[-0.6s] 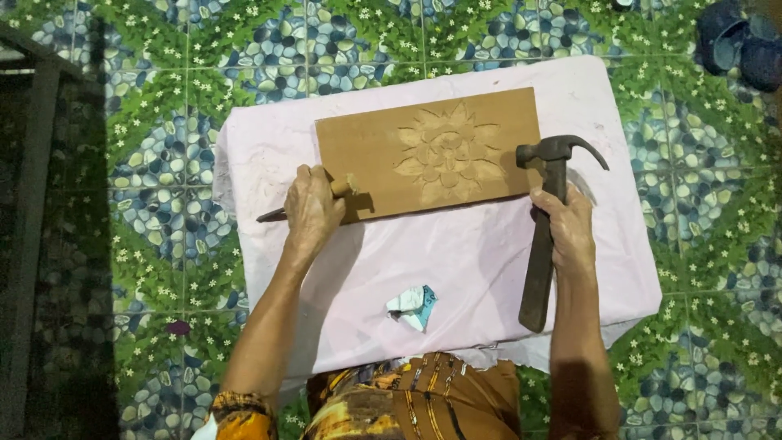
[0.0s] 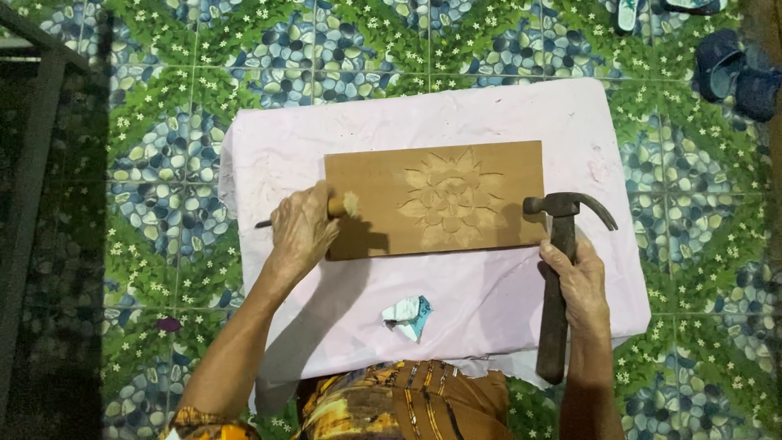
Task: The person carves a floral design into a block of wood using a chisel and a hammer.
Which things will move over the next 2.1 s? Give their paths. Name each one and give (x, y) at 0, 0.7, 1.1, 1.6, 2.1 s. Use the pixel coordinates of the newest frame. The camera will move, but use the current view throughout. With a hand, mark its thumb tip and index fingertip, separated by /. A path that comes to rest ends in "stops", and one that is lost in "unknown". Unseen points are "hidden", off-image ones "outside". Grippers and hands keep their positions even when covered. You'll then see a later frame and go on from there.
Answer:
wooden-handled chisel: (308, 214) (496, 236) (499, 229) (486, 213) (486, 206)
claw hammer: (560, 269) (533, 272) (532, 268) (531, 266) (580, 276)
left hand: (341, 215)/(334, 210) (548, 264)/(537, 244) (537, 251)/(534, 229) (525, 216)/(512, 214) (525, 195)/(512, 197)
right hand: (538, 239)/(544, 241) (533, 236)/(530, 227) (528, 243)/(525, 239) (521, 242)/(524, 232) (572, 260)/(581, 243)

